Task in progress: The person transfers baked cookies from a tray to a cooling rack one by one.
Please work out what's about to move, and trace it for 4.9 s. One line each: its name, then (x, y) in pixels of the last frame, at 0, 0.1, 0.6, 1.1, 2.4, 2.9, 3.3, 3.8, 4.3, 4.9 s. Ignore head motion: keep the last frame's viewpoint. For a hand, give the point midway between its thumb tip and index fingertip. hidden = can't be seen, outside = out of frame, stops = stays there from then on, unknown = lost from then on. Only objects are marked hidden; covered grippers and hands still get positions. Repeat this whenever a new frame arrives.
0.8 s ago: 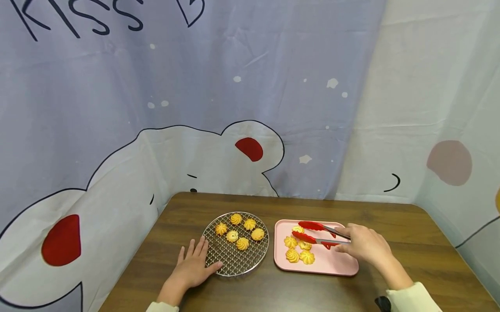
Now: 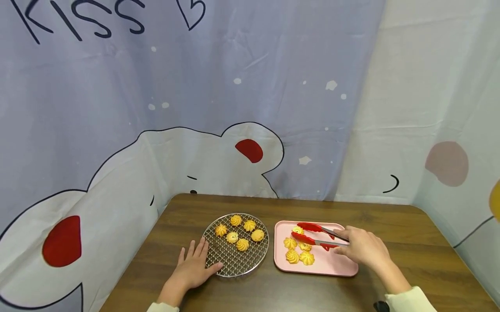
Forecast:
red-tipped metal tongs: (322, 237) (321, 236) (314, 238) (305, 244) (285, 254) (284, 253) (298, 249) (315, 246) (328, 247) (333, 251)
golden swirl cookie: (298, 231) (296, 229) (288, 229) (278, 234) (255, 248) stops
right hand: (328, 240) (328, 240) (322, 243) (313, 248) (290, 257) (291, 257) (306, 252) (323, 251) (335, 254) (341, 256)

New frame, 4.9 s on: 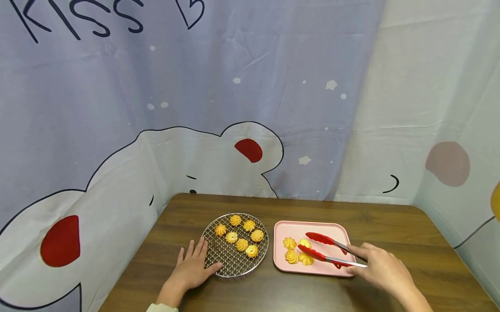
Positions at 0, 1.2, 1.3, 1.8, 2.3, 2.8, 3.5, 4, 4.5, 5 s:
red-tipped metal tongs: (333, 251) (328, 247) (328, 246) (326, 245) (327, 245) (327, 243) (302, 240) (286, 239) (269, 238) (254, 239)
golden swirl cookie: (305, 244) (305, 244) (305, 244) (305, 244) (305, 241) (303, 238) (277, 236) (262, 236) (247, 237) (231, 238)
right hand: (341, 256) (336, 251) (336, 251) (334, 249) (335, 249) (333, 249) (309, 244) (294, 242) (277, 241) (262, 240)

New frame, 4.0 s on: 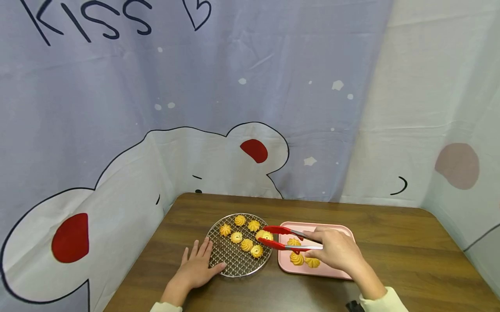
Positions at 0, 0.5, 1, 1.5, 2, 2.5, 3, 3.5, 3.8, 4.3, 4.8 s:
red-tipped metal tongs: (291, 239) (274, 239) (259, 239) (239, 237) (235, 236) (240, 235) (256, 230) (275, 235) (288, 236) (308, 242) (330, 256)
golden swirl cookie: (266, 237) (251, 237) (236, 238) (221, 235) (216, 235) (218, 241) stops
right hand: (299, 243) (282, 241) (267, 240) (248, 237) (242, 238) (248, 237) (265, 233) (283, 237) (298, 239) (320, 247) (341, 263)

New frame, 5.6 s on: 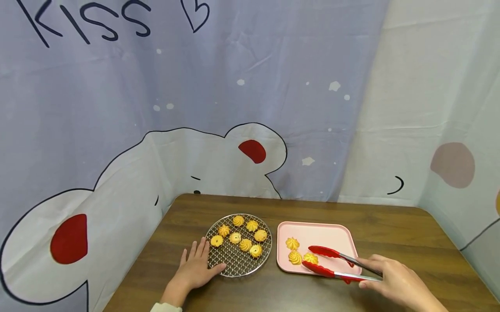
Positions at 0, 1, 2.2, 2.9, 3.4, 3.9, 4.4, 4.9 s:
red-tipped metal tongs: (341, 265) (343, 260) (313, 250) (290, 248) (273, 249) (261, 248) (257, 249) (254, 249)
golden swirl cookie: (310, 259) (312, 256) (283, 246) (262, 246) (245, 247) (234, 247) (230, 249) (227, 250)
right hand: (350, 270) (351, 265) (323, 253) (301, 251) (283, 251) (272, 249) (265, 249) (262, 249)

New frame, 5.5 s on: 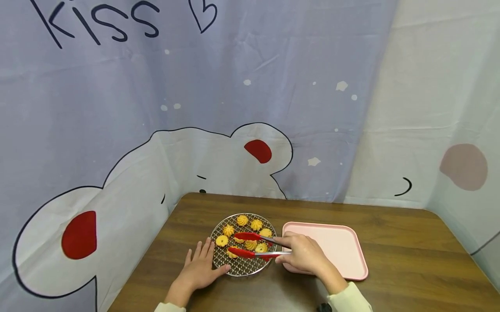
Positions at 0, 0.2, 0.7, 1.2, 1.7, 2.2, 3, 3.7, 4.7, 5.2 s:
red-tipped metal tongs: (262, 247) (268, 243) (286, 240) (302, 243) (315, 247) (322, 246) (321, 239) (321, 239) (323, 241) (324, 242)
right hand: (271, 247) (277, 245) (296, 244) (312, 247) (324, 250) (330, 249) (328, 242) (328, 242) (331, 246) (334, 246)

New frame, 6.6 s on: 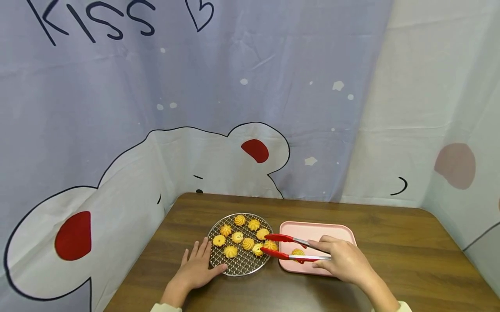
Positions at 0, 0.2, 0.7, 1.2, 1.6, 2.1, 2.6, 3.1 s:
red-tipped metal tongs: (295, 249) (289, 250) (278, 253) (270, 256) (269, 257) (271, 255) (285, 253) (308, 253)
golden swirl cookie: (270, 245) (264, 248) (253, 251) (246, 255) (245, 257) stops
right hand: (305, 252) (300, 253) (286, 255) (279, 257) (279, 259) (282, 257) (294, 255) (318, 255)

